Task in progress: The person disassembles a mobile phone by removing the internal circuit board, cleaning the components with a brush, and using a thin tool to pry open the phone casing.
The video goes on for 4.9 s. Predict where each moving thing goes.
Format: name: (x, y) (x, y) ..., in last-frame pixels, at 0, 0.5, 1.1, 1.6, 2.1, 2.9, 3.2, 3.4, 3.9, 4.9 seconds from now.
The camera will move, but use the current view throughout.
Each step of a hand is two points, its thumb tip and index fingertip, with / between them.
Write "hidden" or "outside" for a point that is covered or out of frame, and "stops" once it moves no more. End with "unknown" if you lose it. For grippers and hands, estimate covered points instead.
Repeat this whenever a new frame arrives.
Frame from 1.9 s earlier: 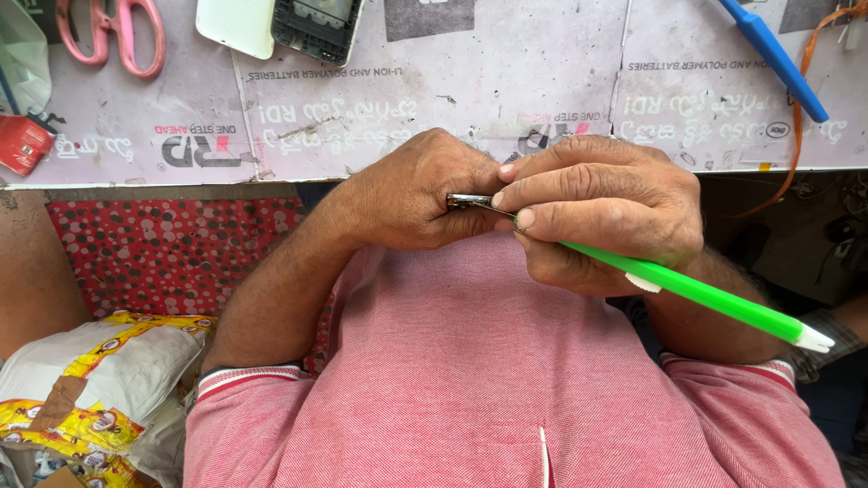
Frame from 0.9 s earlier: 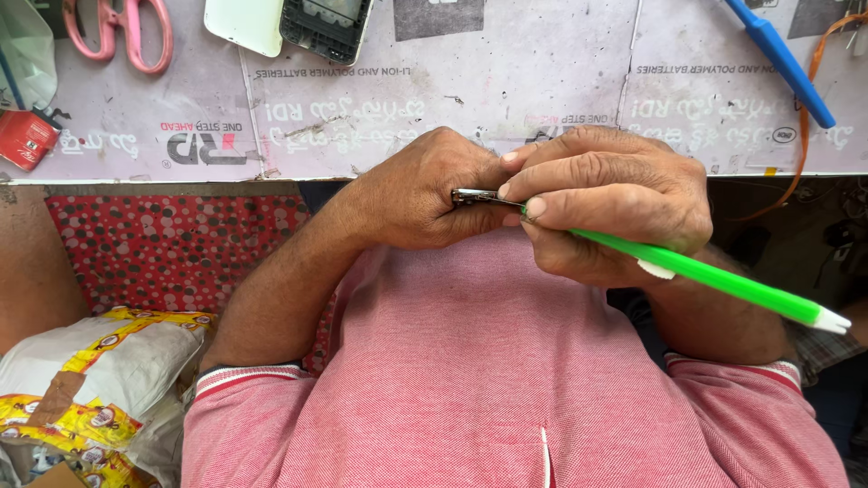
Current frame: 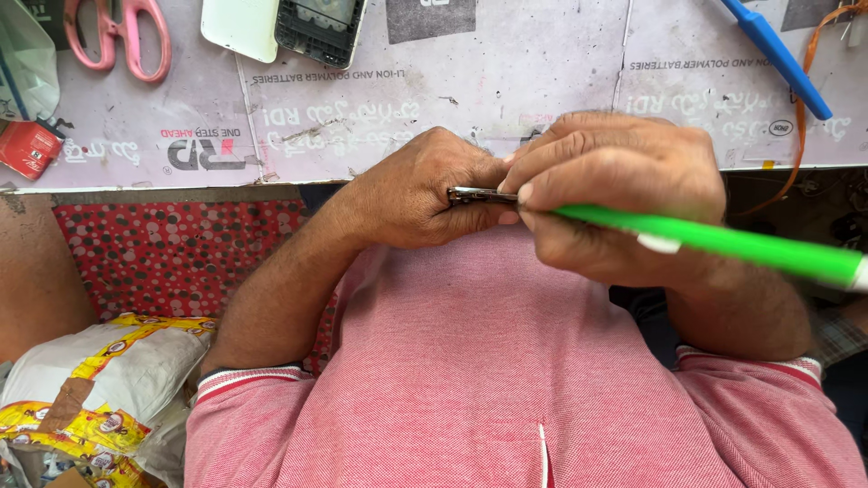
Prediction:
green utility knife: (671, 230) (688, 201) (676, 234) (667, 256) (667, 249) (659, 274) (664, 249) (658, 242) (660, 264) (659, 248)
right hand: (519, 200)/(536, 186) (532, 181)/(550, 170) (519, 192)/(546, 182) (512, 212)/(538, 193) (514, 203)/(539, 193) (508, 212)/(535, 201) (512, 204)/(535, 189) (513, 211)/(537, 190) (512, 221)/(530, 199) (511, 199)/(538, 189)

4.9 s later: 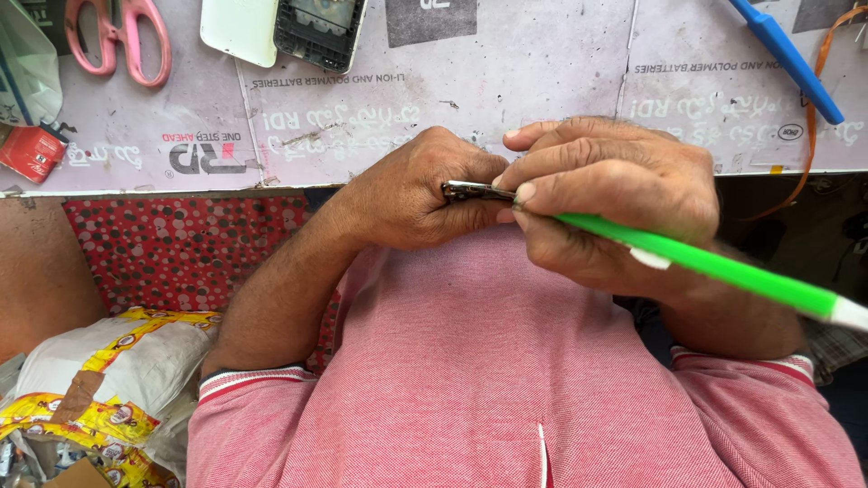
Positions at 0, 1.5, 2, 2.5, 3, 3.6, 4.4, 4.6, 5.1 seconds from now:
green utility knife: (662, 248) (720, 254) (681, 288) (701, 253) (851, 367) (700, 203) (746, 191) outside outside
phone circuit board: (477, 191) (479, 195) (480, 197) (478, 196) (472, 218) (487, 247) (585, 250) (531, 105) (569, 55)
left hand: (514, 217)/(517, 203) (513, 225)/(518, 201) (512, 222)/(505, 209) (510, 227)/(514, 205) (509, 257)/(508, 232) (513, 254)/(519, 230) (610, 259)/(655, 229) (588, 130)/(606, 99) (638, 87)/outside
right hand: (510, 200)/(536, 189) (544, 200)/(571, 187) (515, 215)/(537, 204) (529, 197)/(551, 187) (644, 237)/(690, 203) (633, 78)/(621, 63) (668, 25)/outside (705, 34)/outside (574, 74)/(602, 47)

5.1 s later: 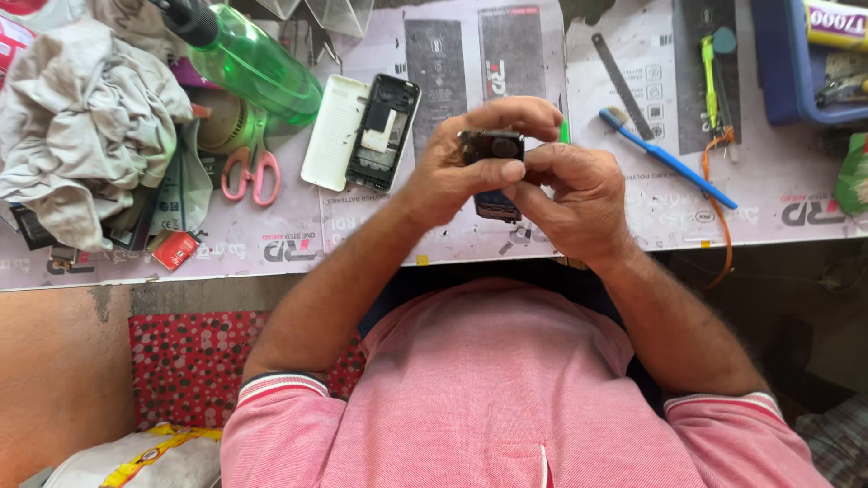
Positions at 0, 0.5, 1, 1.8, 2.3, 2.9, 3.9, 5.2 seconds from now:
green utility knife: (563, 133) (563, 133) (563, 133) (611, 142) (616, 141) (692, 177) (652, 190) (584, 30)
phone circuit board: (494, 169) (468, 149) (464, 109) (500, 168) (507, 183) (512, 197) (513, 173) (500, 162)
left hand: (517, 170)/(533, 125) (496, 123)/(490, 100) (487, 122)/(499, 98) (511, 181)/(526, 145) (532, 184)/(538, 157) (530, 192)/(547, 164) (535, 172)/(538, 145) (540, 161)/(529, 128)
right hand: (504, 182)/(512, 168) (474, 191)/(475, 166) (578, 177)/(596, 154) (596, 190)/(592, 159) (591, 188)/(608, 137) (630, 168)/(624, 147) (617, 142)/(612, 120) (549, 156)/(568, 137)

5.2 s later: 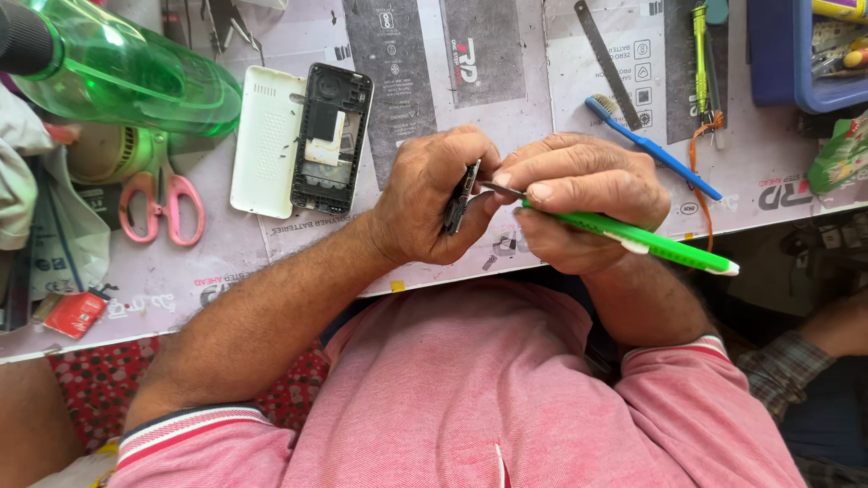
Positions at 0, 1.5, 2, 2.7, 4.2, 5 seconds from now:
green utility knife: (613, 229) (627, 202) (627, 199) (634, 202) (640, 202) (633, 203)
phone circuit board: (462, 197) (478, 187) stops
right hand: (519, 198)/(542, 183) (510, 174)/(552, 167) (511, 163)/(556, 161) stops

